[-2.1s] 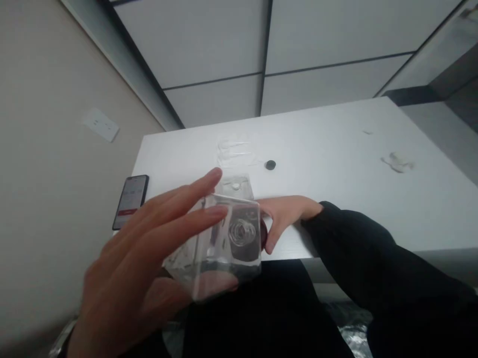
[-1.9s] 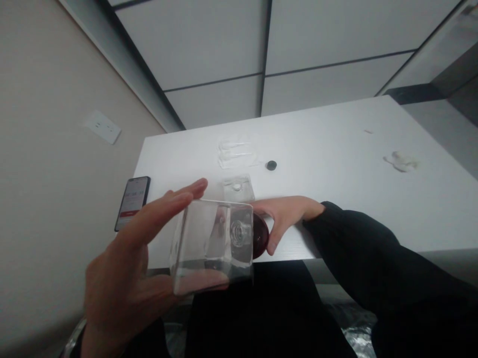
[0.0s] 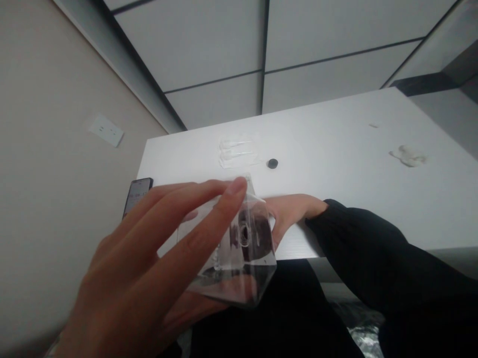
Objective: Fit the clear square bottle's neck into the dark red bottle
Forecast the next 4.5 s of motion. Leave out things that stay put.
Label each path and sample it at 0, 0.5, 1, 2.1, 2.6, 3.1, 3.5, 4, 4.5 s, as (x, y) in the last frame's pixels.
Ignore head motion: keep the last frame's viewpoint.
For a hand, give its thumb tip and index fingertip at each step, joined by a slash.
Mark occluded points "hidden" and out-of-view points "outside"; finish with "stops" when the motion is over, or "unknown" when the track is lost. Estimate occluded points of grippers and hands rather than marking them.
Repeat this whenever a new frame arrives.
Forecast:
clear square glass bottle: hidden (236, 248) (246, 248) (246, 241) (234, 233) (223, 226) (215, 221) (198, 230) (206, 210)
right hand: (282, 268)/(236, 238) (282, 265)/(248, 240) (280, 266)/(223, 229) (277, 266)/(225, 233) (272, 261)/(228, 230) (267, 257)/(220, 226) (267, 258)/(219, 226) (271, 260)/(224, 227) (279, 263)/(229, 229)

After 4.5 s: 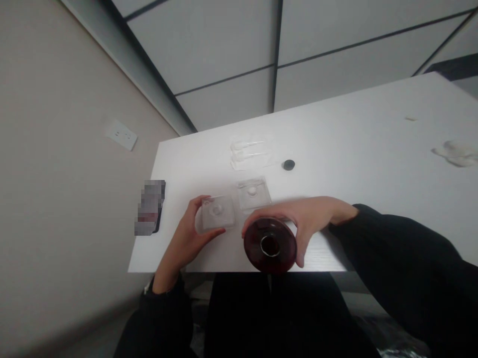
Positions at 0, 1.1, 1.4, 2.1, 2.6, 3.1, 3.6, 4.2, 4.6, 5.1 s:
clear square glass bottle: (217, 214) hidden hidden (231, 198) (231, 198) (231, 198) (231, 198) hidden hidden hidden
clear square glass bottle: (253, 196) (255, 193) (256, 180) (201, 225) (217, 238) (217, 239) (218, 238) (217, 243) stops
left hand: (222, 225)/(208, 199) (254, 207)/(257, 180) (256, 198)/(254, 160) (205, 248)/(179, 223) (219, 265)/(205, 222) (220, 266)/(214, 230) (224, 263)/(231, 223) (235, 270)/(229, 226) (235, 271)/(234, 224) (236, 271)/(238, 222)
right hand: (302, 280)/(243, 237) (314, 278)/(245, 238) (317, 280)/(247, 241) (298, 264)/(242, 224) (290, 261)/(239, 221) (290, 263)/(238, 220) stops

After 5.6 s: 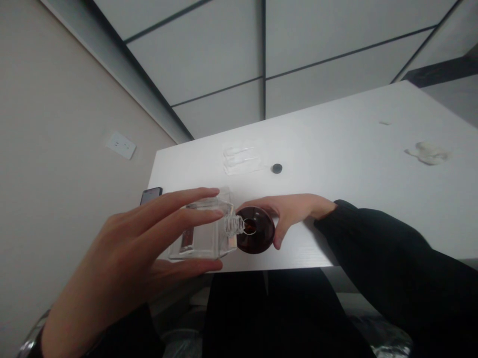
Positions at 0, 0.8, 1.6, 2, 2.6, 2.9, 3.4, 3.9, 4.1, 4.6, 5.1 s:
left hand: (217, 261)/(221, 217) (222, 263)/(215, 219) (222, 261)/(220, 216) (223, 264)/(224, 218) (223, 262)/(225, 216) (220, 262)/(229, 211) (221, 264)/(234, 208) (222, 268)/(236, 212) stops

